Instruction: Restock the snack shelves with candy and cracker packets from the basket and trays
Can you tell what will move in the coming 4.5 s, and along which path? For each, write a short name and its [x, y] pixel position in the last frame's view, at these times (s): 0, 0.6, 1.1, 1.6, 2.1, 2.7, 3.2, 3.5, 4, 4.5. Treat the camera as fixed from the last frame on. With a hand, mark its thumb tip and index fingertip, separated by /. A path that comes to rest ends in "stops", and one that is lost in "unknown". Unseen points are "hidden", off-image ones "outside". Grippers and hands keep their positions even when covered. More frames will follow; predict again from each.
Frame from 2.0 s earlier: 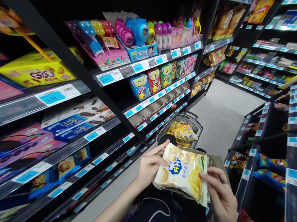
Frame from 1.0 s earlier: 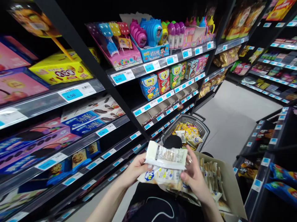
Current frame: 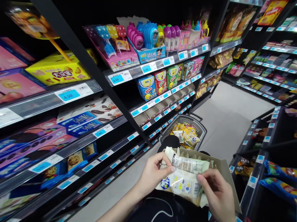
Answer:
cream cracker packet: [183, 175] [189, 174] [187, 175] [190, 169] [193, 173] [191, 168] [182, 135] hidden hidden hidden
cream cracker packet: hidden hidden hidden hidden hidden hidden [164, 155] [165, 151] [181, 165] [186, 173]
left hand: [176, 168]/[169, 167] [177, 169]/[178, 161] [175, 160]/[168, 170] [172, 158]/[173, 170] [177, 166]/[179, 153] [168, 153]/[174, 152] [163, 161]/[164, 159] [157, 152]/[161, 150] [174, 170]/[174, 149] [178, 170]/[177, 173]
right hand: [200, 176]/[202, 181] [204, 179]/[202, 170] [205, 179]/[197, 174] [206, 184]/[205, 194] [208, 184]/[213, 173] [209, 185]/[205, 181] [186, 139]/[182, 136] [183, 156]/[184, 142] [195, 173]/[194, 162] [202, 180]/[197, 181]

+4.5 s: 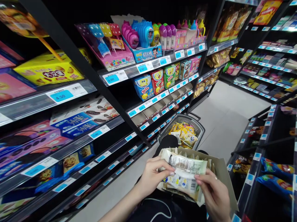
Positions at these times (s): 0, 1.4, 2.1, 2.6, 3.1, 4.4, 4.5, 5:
cream cracker packet: [183, 173] [189, 178] [187, 185] [188, 177] [190, 164] hidden hidden hidden
cream cracker packet: hidden hidden hidden hidden hidden [164, 156] [168, 161] [175, 168]
left hand: [175, 170]/[174, 173] [176, 166]/[168, 175] [173, 165]/[175, 169] [173, 168]/[172, 168] [165, 156]/[170, 151] [157, 157]/[156, 151] [160, 162]/[159, 152] [167, 163]/[165, 167]
right hand: [199, 180]/[194, 181] [205, 183]/[206, 195] [209, 191]/[203, 182] [203, 184]/[208, 171] [209, 173]/[203, 168] [175, 166]/[175, 152] [178, 169]/[177, 159] [189, 171]/[185, 176]

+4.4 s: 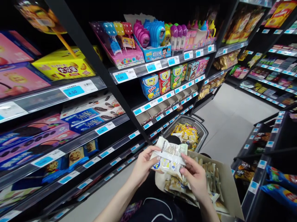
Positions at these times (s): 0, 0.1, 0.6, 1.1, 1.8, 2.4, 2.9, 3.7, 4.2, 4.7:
cream cracker packet: [169, 157] [173, 162] [180, 170] [182, 177] [190, 180] [191, 177] [189, 176] [192, 164] hidden hidden
cream cracker packet: hidden hidden hidden hidden hidden hidden hidden hidden [171, 157] [182, 165]
left hand: [162, 158]/[161, 151] [165, 162]/[164, 152] [172, 164]/[170, 168] [177, 167]/[165, 161] [174, 166]/[177, 168] [176, 163]/[170, 177] [173, 165]/[175, 152] [168, 155]/[172, 150] [171, 161]/[172, 162] [175, 167]/[172, 143]
right hand: [179, 168]/[180, 153] [183, 171]/[182, 161] [194, 174]/[190, 178] [198, 174]/[198, 181] [206, 187]/[205, 184] [210, 182]/[211, 200] [208, 186]/[210, 175] [213, 175]/[206, 167] [185, 142]/[183, 139] [193, 172]/[192, 162]

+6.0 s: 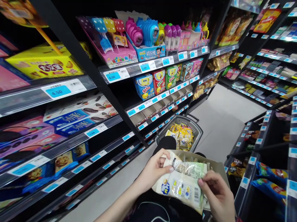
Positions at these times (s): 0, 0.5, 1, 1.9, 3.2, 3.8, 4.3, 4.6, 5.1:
cream cracker packet: [181, 180] [185, 177] [182, 174] [184, 182] hidden hidden hidden hidden hidden
cream cracker packet: hidden hidden hidden hidden [172, 165] [160, 154] [178, 177] [179, 177] [184, 182]
left hand: [175, 167]/[168, 161] [167, 170]/[173, 165] [171, 162]/[163, 174] [170, 169]/[168, 171] [172, 162]/[174, 154] [154, 157]/[159, 150] [169, 174]/[167, 170] [171, 172]/[169, 173] [176, 171]/[171, 169]
right hand: [199, 179]/[202, 182] [201, 182]/[197, 177] [200, 178]/[206, 198] [203, 192]/[201, 185] [193, 161]/[190, 162] [184, 169]/[182, 163] [193, 182]/[191, 178] [197, 179]/[195, 183] [202, 180]/[205, 185]

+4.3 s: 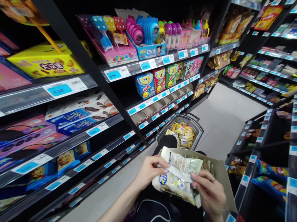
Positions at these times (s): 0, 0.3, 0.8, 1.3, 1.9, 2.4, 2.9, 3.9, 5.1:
cream cracker packet: [179, 175] [180, 175] [185, 179] [191, 177] [188, 173] [186, 176] [185, 175] hidden hidden
cream cracker packet: hidden hidden hidden hidden hidden hidden hidden [169, 163] [180, 171]
left hand: [170, 172]/[168, 168] [173, 169]/[170, 171] [177, 168]/[172, 167] [175, 177]/[182, 170] [177, 165]/[168, 176] [174, 165]/[176, 160] [168, 161]/[168, 166] [164, 165]/[166, 153] [169, 166]/[169, 168]
right hand: [194, 179]/[192, 176] [198, 176]/[196, 181] [203, 177]/[206, 182] [209, 180]/[204, 174] [206, 176]/[204, 184] [205, 182]/[204, 173] [208, 190]/[200, 188] [195, 162]/[191, 160] [196, 180]/[195, 172]

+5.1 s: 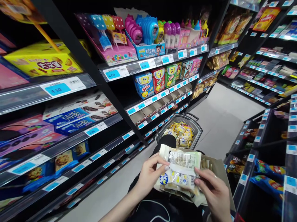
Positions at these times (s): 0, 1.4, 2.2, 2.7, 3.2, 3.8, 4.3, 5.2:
cream cracker packet: [179, 170] [190, 178] [190, 175] [189, 171] [184, 143] hidden hidden hidden
cream cracker packet: hidden hidden hidden hidden hidden [190, 185] [183, 167] [185, 179]
left hand: [169, 166]/[168, 168] [171, 179]/[177, 167] [174, 167]/[166, 178] [172, 166]/[174, 151] [173, 187]/[177, 175] [183, 176]/[187, 178] [173, 162]/[171, 157] [176, 176]/[174, 177]
right hand: [195, 179]/[194, 171] [212, 188]/[209, 179] [208, 182]/[207, 189] [205, 182]/[211, 168] [196, 145]/[193, 145] [205, 166]/[202, 162] [192, 178]/[203, 161] [200, 190]/[198, 189]

